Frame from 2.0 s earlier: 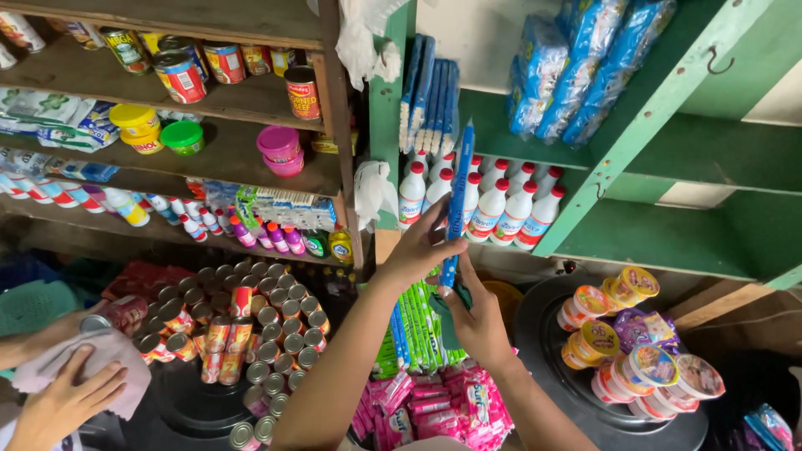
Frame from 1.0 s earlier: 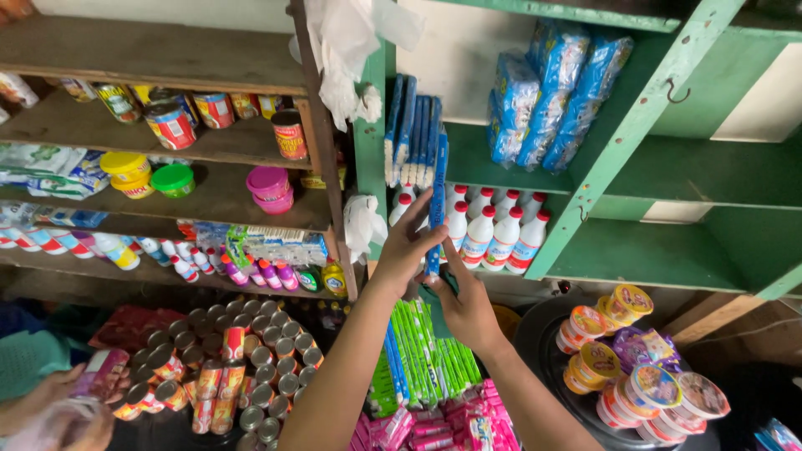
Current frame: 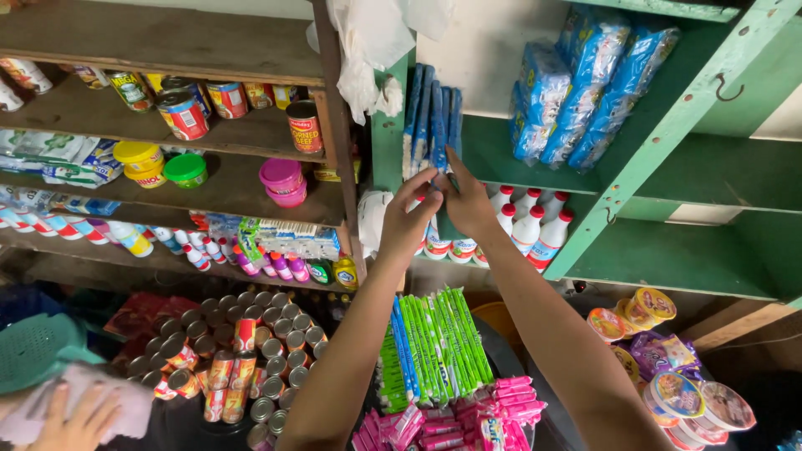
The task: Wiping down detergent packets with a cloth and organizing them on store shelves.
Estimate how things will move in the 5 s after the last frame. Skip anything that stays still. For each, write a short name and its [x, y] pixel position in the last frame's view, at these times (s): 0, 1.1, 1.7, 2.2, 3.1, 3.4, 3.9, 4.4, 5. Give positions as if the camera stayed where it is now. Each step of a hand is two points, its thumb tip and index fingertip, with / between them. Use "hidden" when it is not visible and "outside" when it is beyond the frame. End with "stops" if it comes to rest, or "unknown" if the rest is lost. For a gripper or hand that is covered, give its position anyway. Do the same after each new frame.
blue Surf detergent packet: [437, 129] [431, 116] [429, 113] [435, 120] hidden hidden hidden hidden hidden
blue Surf detergent packet: [401, 351] [401, 351] [401, 351] [401, 351] [401, 351] [385, 322] [385, 339] [403, 362] [462, 330]
green cloth: [449, 219] [462, 143] [457, 148] [471, 151] [468, 376] [479, 393] [462, 401] [443, 394] [501, 327]
left hand: [438, 198]/[434, 173] [435, 158]/[391, 128] [434, 153]/[393, 128] [440, 159]/[396, 130] [405, 358]/[386, 351] [398, 353]/[383, 346] [388, 364]/[385, 361] [394, 371]/[401, 370] [423, 400]/[430, 375]
right hand: [438, 177]/[449, 146] [445, 116]/[438, 111] [442, 124]/[434, 106] [476, 117]/[469, 106] [466, 344]/[454, 352] [472, 364]/[462, 365] [454, 372]/[444, 377] [431, 353]/[412, 377] [499, 293]/[491, 286]

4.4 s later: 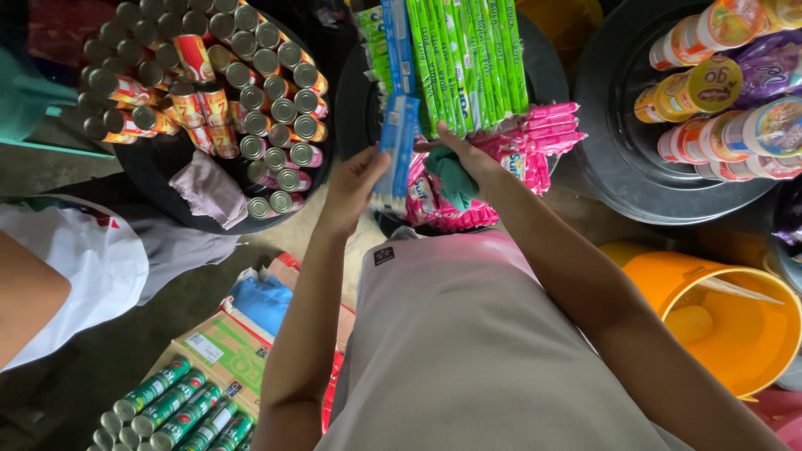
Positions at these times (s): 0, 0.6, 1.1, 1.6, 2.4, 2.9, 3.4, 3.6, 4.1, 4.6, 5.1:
blue Surf detergent packet: [396, 148] [493, 125] [605, 174] [578, 187] [584, 180] [573, 167] [471, 92] [451, 84] [440, 83] [462, 79] [486, 139]
green cloth: [452, 175] [563, 108] [734, 208] [724, 248] [672, 181] [637, 164] [531, 222] [511, 218] [500, 217] [499, 224] [506, 243]
left hand: [385, 158]/[396, 150] [421, 208]/[433, 169] [484, 211]/[512, 150] [507, 220]/[538, 162] [553, 203]/[583, 171] [585, 141]/[609, 146] [379, 3]/outside [342, 0]/outside [379, 24]/outside [417, 5]/outside [422, 68]/[447, 66]
right hand: [441, 123]/[414, 152] [584, 38]/[569, 16] [765, 153]/[770, 162] [741, 224]/[723, 228] [736, 102]/[733, 98] [677, 102]/[672, 69] [491, 198]/[490, 187] [483, 179]/[474, 179] [477, 180]/[470, 183] [487, 184]/[475, 188] [489, 194]/[473, 207]

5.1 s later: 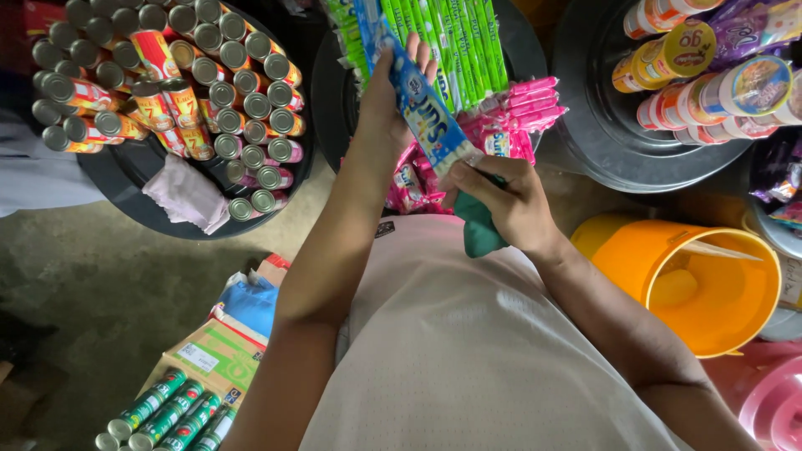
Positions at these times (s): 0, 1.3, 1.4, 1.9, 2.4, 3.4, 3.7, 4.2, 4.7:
blue Surf detergent packet: [414, 94] [421, 113] [419, 110] [407, 97] [412, 86] [449, 117] [442, 90] [448, 96] [465, 118]
green cloth: [480, 219] [489, 226] [478, 227] [458, 239] [519, 162] [448, 65] [410, 181] [421, 144] [577, 41]
left hand: [389, 47]/[414, 45] [368, 79]/[404, 57] [385, 80]/[417, 56] [377, 55]/[416, 39] [381, 24]/[434, 21] [406, 64]/[434, 45] [385, 46]/[455, 13] [384, 47]/[471, 40] [446, 93]/[476, 57]
right hand: [460, 171]/[445, 186] [475, 172]/[459, 192] [463, 173]/[445, 190] [427, 197]/[414, 207] [544, 85]/[504, 110] [423, 74]/[430, 44] [399, 180]/[398, 150] [411, 144]/[413, 110] outside/[564, 5]

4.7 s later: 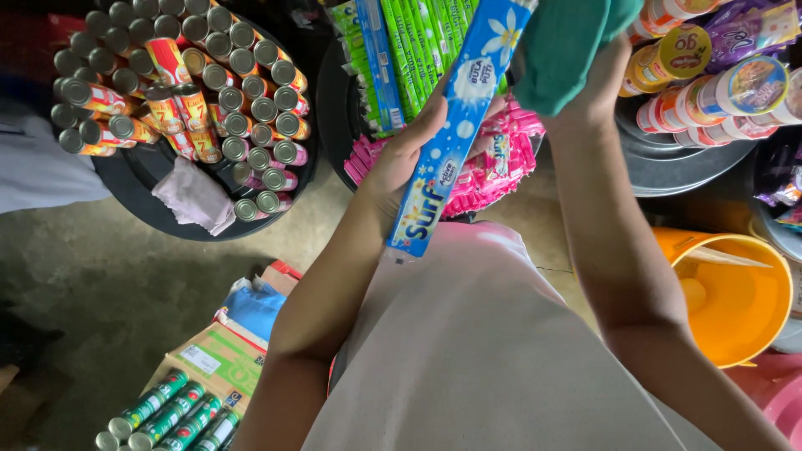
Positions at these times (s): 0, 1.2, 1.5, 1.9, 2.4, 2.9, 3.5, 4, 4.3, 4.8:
blue Surf detergent packet: [461, 125] [434, 138] [433, 121] [455, 98] [454, 70] [453, 65] [442, 103] [453, 162] [464, 141] [430, 137]
green cloth: [570, 50] [535, 70] [483, 50] [470, 64] [408, 143] [388, 180] [592, 62] [510, 149] [512, 149] [459, 159]
left hand: [441, 102]/[472, 67] [431, 101]/[487, 80] [422, 66]/[467, 68] [426, 34]/[498, 23] [416, 12]/outside [413, 10]/outside [424, 80]/[503, 39] [461, 113]/[492, 119] [463, 184]/[456, 131] [433, 172]/[432, 117]
right hand: [603, 5]/[556, 15] [555, 29]/[561, 18] [461, 47]/outside [454, 59]/[483, 6] [393, 134]/[410, 90] [381, 174]/[386, 125] outside [505, 92]/[485, 93] [512, 94]/[495, 91] [476, 102]/[432, 104]

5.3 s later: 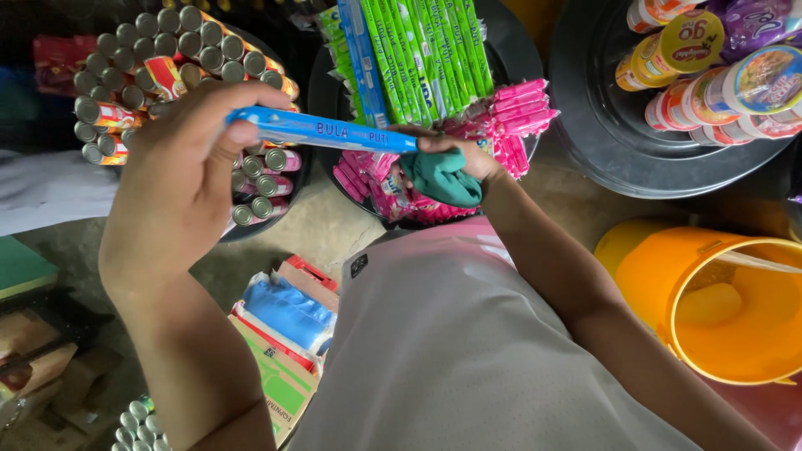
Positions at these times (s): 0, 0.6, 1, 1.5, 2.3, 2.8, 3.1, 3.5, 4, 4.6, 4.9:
blue Surf detergent packet: [326, 132] [211, 95] [299, 75] [386, 24] outside hidden hidden hidden hidden outside outside
green cloth: [442, 175] [391, 194] [420, 199] [478, 250] [433, 69] outside outside outside outside outside outside
left hand: [249, 114]/[274, 90] [14, 109]/outside [175, 33]/outside outside outside outside outside outside outside outside outside
right hand: [426, 141]/[384, 127] [352, 163]/[355, 93] [398, 161]/[424, 103] [475, 198]/[464, 126] [351, 8]/outside outside unknown

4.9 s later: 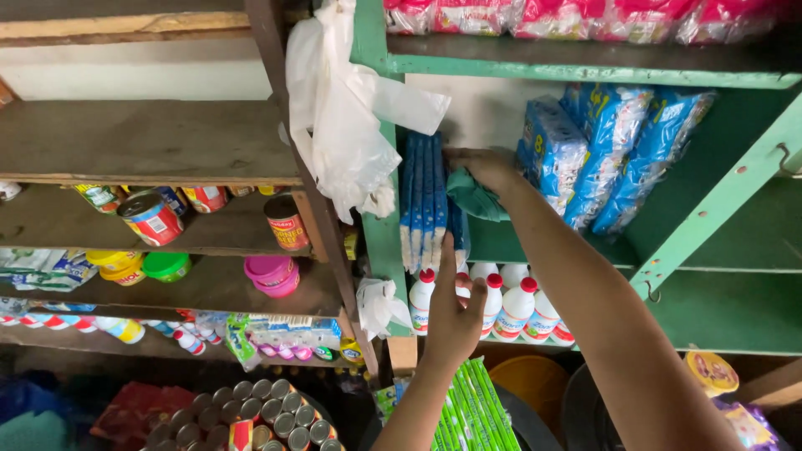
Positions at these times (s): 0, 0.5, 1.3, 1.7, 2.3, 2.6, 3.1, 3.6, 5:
blue Surf detergent packet: outside outside outside [413, 415] [419, 423] outside outside outside outside
green cloth: [475, 195] [517, 238] outside outside outside outside outside outside outside
left hand: [484, 285]/[447, 236] [482, 328]/[458, 276] [425, 448]/[404, 431] outside/[399, 437] outside/[409, 431] outside/[418, 448] outside [451, 436]/[494, 434] outside/[502, 445]
right hand: [451, 165]/[440, 151] [517, 190]/[502, 179] outside outside outside outside outside outside outside

